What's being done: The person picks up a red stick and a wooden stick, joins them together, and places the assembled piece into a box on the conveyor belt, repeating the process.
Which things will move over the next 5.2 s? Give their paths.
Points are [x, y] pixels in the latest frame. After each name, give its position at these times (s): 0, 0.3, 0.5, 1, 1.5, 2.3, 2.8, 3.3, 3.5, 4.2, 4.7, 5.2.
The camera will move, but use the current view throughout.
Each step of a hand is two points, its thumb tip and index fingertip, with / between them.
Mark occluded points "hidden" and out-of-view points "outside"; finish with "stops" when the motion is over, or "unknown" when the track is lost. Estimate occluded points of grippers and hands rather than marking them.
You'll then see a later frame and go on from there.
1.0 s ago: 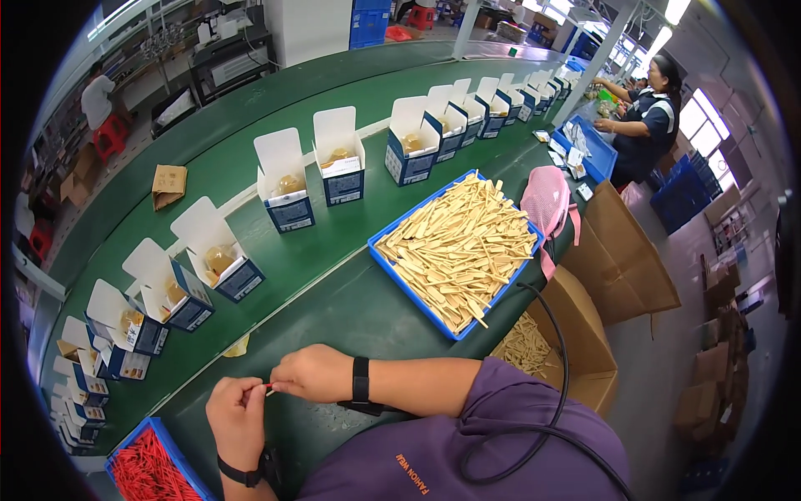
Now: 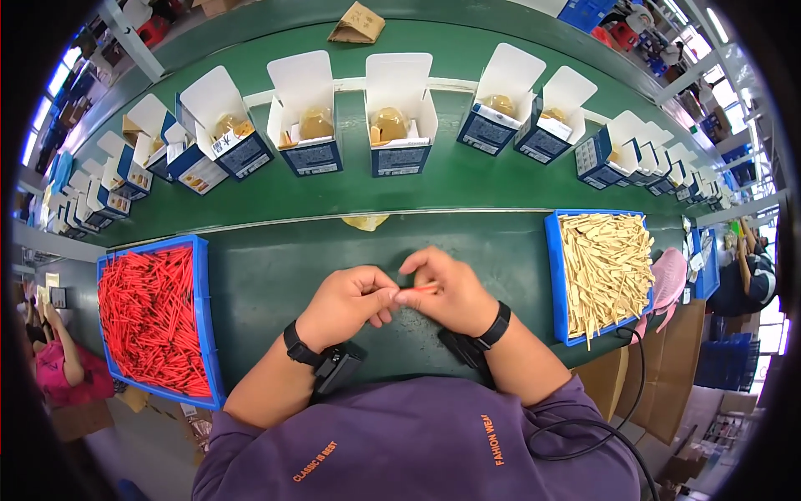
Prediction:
red plastic stick: [422, 289] [414, 263] [412, 279] hidden hidden hidden hidden hidden hidden hidden hidden hidden
flat wooden stick: [428, 287] [433, 253] [435, 267] hidden hidden hidden hidden hidden hidden hidden hidden hidden
red plastic stick: hidden hidden hidden hidden hidden hidden hidden [431, 243] [458, 251] [583, 143] [529, 131] hidden
flat wooden stick: hidden hidden hidden hidden hidden hidden hidden [443, 288] [470, 265] [569, 142] hidden hidden
small bunch of red sticks: hidden hidden hidden hidden hidden hidden hidden [416, 249] [445, 256] [450, 271] stops
open blue and white box: [496, 108] [496, 108] [496, 108] [488, 103] [473, 123] [483, 117] stops
open blue and white box: [551, 121] [551, 121] [551, 121] [551, 121] [551, 121] [551, 121] [551, 121] [551, 121] [551, 121] [551, 121] [544, 126] [539, 133]
left hand: [392, 291]/[396, 296] [395, 281]/[398, 285] [398, 287]/[400, 287] [404, 284]/[409, 275] [406, 289]/[410, 275] [172, 315]/[173, 300] [150, 317]/[150, 302] [424, 263]/[436, 261] [452, 268]/[460, 268] [453, 278]/[460, 281] [460, 280]/[468, 281] [460, 277]/[467, 268]
right hand: [404, 292]/[409, 279] [415, 267]/[414, 254] [422, 267]/[421, 265] [482, 98]/[486, 102] [466, 138]/[471, 143] [595, 252]/[600, 252] [612, 234]/[614, 234] [476, 259]/[468, 261] [469, 259]/[461, 257] [596, 143]/[589, 146] [539, 124]/[543, 129] [521, 141]/[525, 145]

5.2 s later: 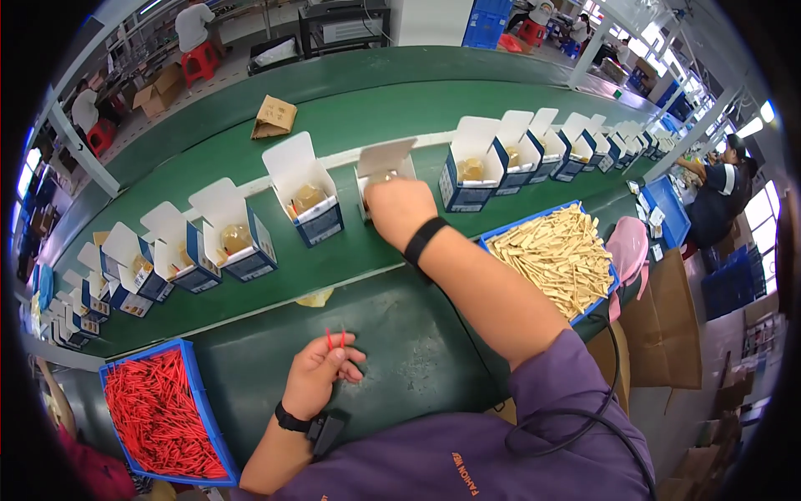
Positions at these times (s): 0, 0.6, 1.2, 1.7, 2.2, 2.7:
small bunch of red sticks: [335, 341] [352, 338] [327, 331] [355, 324] [358, 327] [384, 324]
left hand: [339, 347]/[350, 336] [359, 353]/[367, 327] [338, 330]/[344, 314] [355, 334]/[365, 327] [359, 330]/[367, 326] [376, 330]/[385, 328]
right hand: [373, 197]/[381, 198] [368, 345]/[360, 330] [365, 347]/[364, 340] [527, 260]/[530, 261] [433, 317]/[431, 310] [404, 307]/[397, 309]

